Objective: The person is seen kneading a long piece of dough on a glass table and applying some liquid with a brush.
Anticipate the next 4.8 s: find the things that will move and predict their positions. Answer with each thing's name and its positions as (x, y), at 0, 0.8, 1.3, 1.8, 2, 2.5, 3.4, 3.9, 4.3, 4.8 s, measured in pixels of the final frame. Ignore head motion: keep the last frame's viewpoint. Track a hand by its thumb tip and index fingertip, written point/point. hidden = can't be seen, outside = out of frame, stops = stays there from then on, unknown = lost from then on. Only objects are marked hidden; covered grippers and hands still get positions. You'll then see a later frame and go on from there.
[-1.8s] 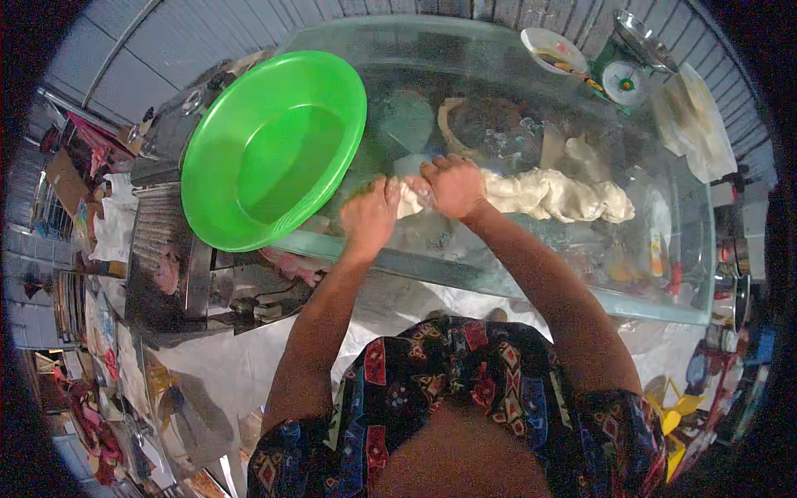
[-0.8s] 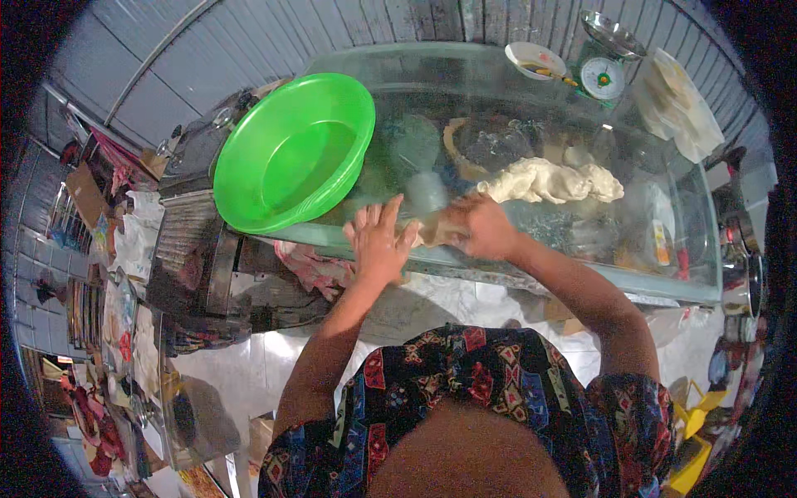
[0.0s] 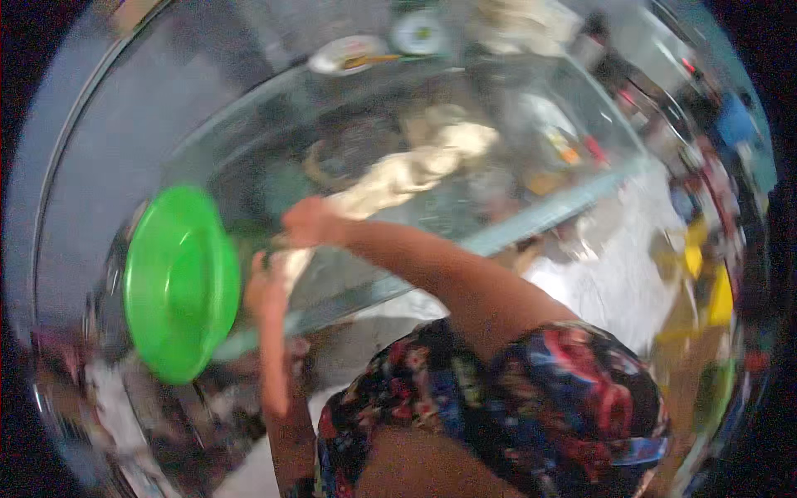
long roll of pale dough: (374, 190) (358, 201) (364, 213) (384, 196) (390, 200) (369, 192) (400, 215) (399, 221) (406, 212) (390, 205)
left hand: (276, 257)/(262, 254) (250, 285)/(241, 277) (377, 225)/(334, 185) (393, 214)/(373, 188) (393, 216)/(380, 194) (380, 191)/(356, 176) (421, 217)/(372, 187) (447, 210)/(414, 182) (442, 206)/(412, 183) (420, 181)/(390, 178)
right hand: (278, 246)/(300, 232) (295, 282)/(292, 251) (359, 175)/(342, 142) (404, 199)/(386, 168) (411, 201)/(392, 172) (379, 179)/(372, 166) (443, 200)/(426, 177) (439, 186)/(429, 156) (427, 171)/(434, 161) (402, 148)/(413, 145)

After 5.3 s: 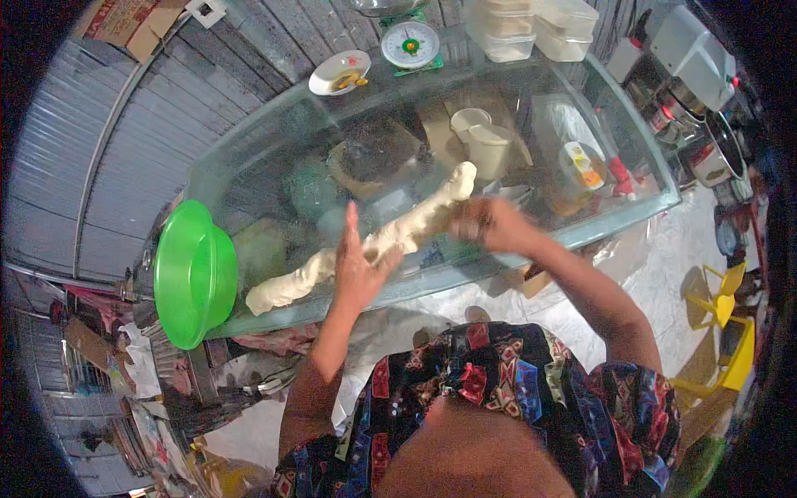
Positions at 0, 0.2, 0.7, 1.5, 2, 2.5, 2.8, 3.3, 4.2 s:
long roll of pale dough: (380, 244) (373, 249) (374, 247) (371, 249) (366, 251) (357, 230) (362, 222) (361, 230) (364, 221)
left hand: (410, 259)/(363, 206) (456, 236)/(418, 186) (451, 232)/(426, 204) (373, 216)/(353, 187) (381, 264)/(352, 237) (354, 220)/(344, 222) (346, 224)/(340, 216) (421, 219)/(392, 181) (392, 202)/(384, 179)
right hand: (454, 238)/(449, 216) (442, 180)/(443, 158) (439, 216)/(448, 192) (432, 179)/(432, 153) (399, 261)/(382, 216) (372, 210)/(392, 198) (374, 184)/(385, 169) (419, 204)/(413, 176) (409, 217)/(401, 178)

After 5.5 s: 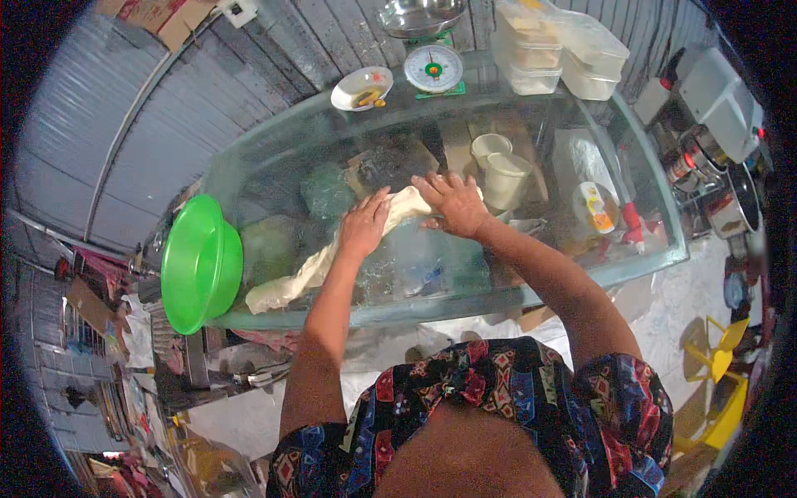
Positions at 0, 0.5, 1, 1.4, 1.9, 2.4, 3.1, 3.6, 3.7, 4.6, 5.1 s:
long roll of pale dough: (361, 227) (361, 219) (367, 209) (363, 227) (361, 224) (359, 222) (365, 233) (354, 237) (354, 237) (362, 233) (361, 235)
left hand: (393, 208)/(383, 187) (412, 212)/(399, 173) (412, 199)/(398, 161) (425, 250)/(408, 201) (409, 195)/(398, 190) (396, 168)/(380, 158) (427, 249)/(418, 216) (428, 201)/(419, 186) (424, 185)/(411, 169) (418, 206)/(408, 189) (418, 200)/(403, 187)
right hand: (425, 222)/(419, 178) (417, 201)/(426, 180) (411, 189)/(414, 153) (426, 224)/(415, 197) (413, 199)/(418, 186) (399, 157)/(407, 139) (438, 251)/(434, 218) (438, 200)/(441, 187) (436, 191)/(438, 181) (430, 218)/(421, 196) (420, 183)/(428, 177)

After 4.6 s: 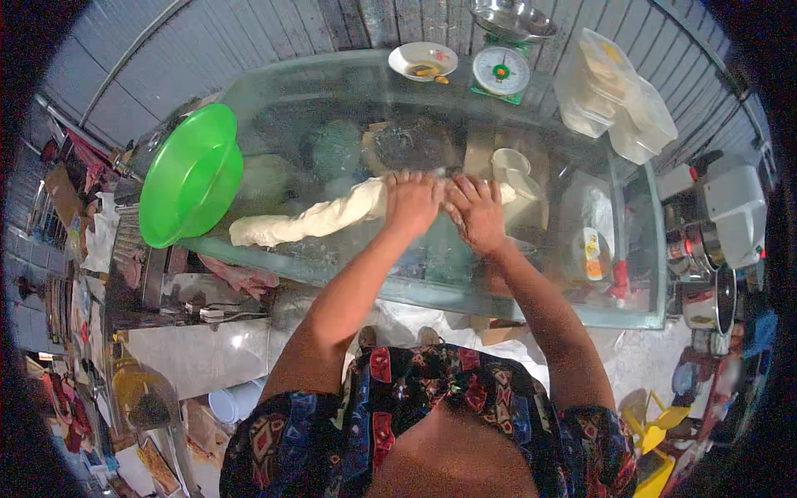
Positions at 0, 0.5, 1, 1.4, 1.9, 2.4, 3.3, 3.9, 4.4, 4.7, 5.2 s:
long roll of pale dough: (374, 199) (369, 201) (371, 203) (366, 203) (366, 228) (363, 234) (350, 217) (350, 232) (354, 208) (351, 208) (335, 245)
left hand: (437, 191)/(433, 171) (442, 185)/(430, 167) (400, 149)/(395, 138) (401, 214)/(387, 178) (384, 249)/(364, 203) (362, 234)/(352, 224) (330, 187)/(330, 177) (329, 228)/(324, 218) (333, 176)/(321, 156) (333, 184)/(327, 170) (340, 293)/(325, 246)
right hand: (449, 207)/(448, 183) (445, 170)/(454, 166) (440, 145)/(452, 131) (444, 174)/(449, 168) (443, 226)/(448, 200) (371, 227)/(381, 217) (336, 217)/(350, 203) (338, 228)/(355, 218) (342, 163)/(364, 158) (334, 192)/(347, 171) (334, 270)/(339, 228)

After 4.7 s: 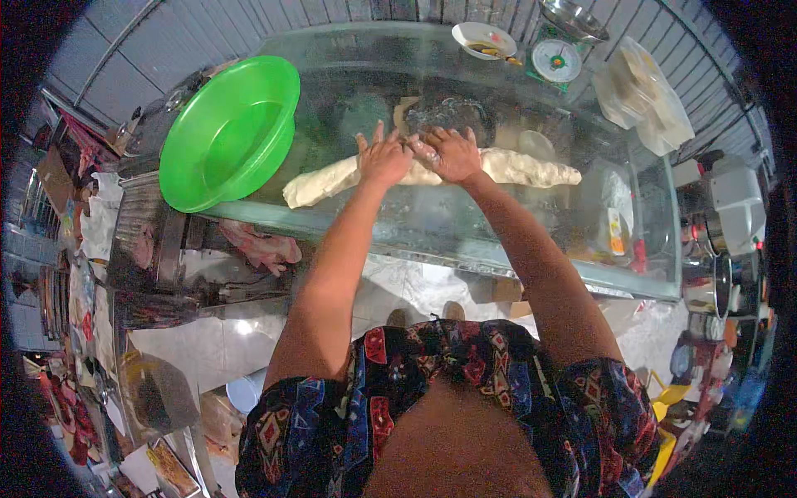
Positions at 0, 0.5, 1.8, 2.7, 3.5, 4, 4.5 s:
long roll of pale dough: (426, 171) (427, 203) (426, 180) (426, 174) stops
left hand: (408, 145)/(397, 131) (427, 254)/(415, 204) (352, 155)/(338, 161) (328, 181)/(320, 159) (328, 165)/(316, 154) (306, 169)/(297, 148) (326, 183)/(318, 161)
right hand: (416, 152)/(423, 134) (425, 229)/(432, 186) (369, 172)/(379, 165) (318, 166)/(327, 146) (328, 137)/(338, 132) (319, 157)/(331, 153) (356, 166)/(359, 142)

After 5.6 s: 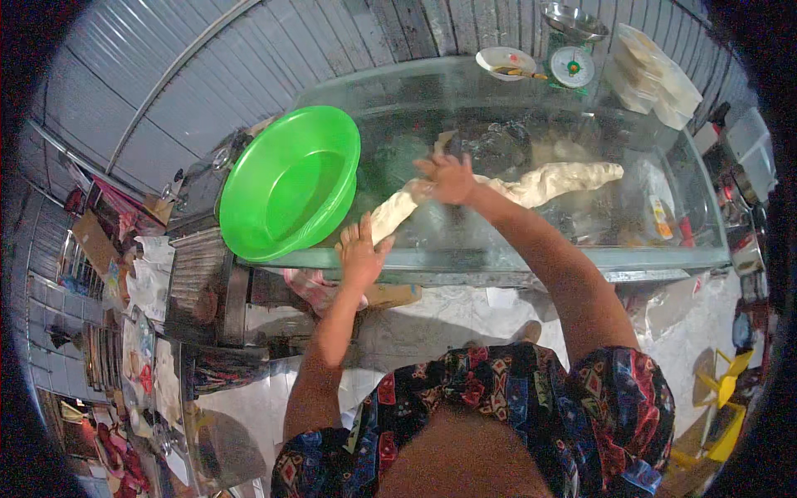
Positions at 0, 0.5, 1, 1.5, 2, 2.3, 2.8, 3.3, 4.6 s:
long roll of pale dough: (479, 188) (478, 192) (485, 192) (486, 196) (482, 167) (471, 155) (476, 155) (498, 197) (502, 172)
left hand: (389, 239)/(366, 214) (380, 236)/(361, 226) (385, 234)/(360, 219) (482, 210)/(461, 165) (462, 167)/(438, 161) (435, 140)/(409, 138) (445, 152)/(433, 141) (480, 222)/(461, 182) (523, 171)/(501, 155)
right hand: (413, 189)/(418, 164) (380, 226)/(391, 209) (377, 170)/(383, 163) (512, 224)/(507, 176) (492, 173)/(505, 170) (483, 141)/(496, 117) (480, 152)/(477, 132) (526, 241)/(509, 210) (530, 151)/(538, 149)

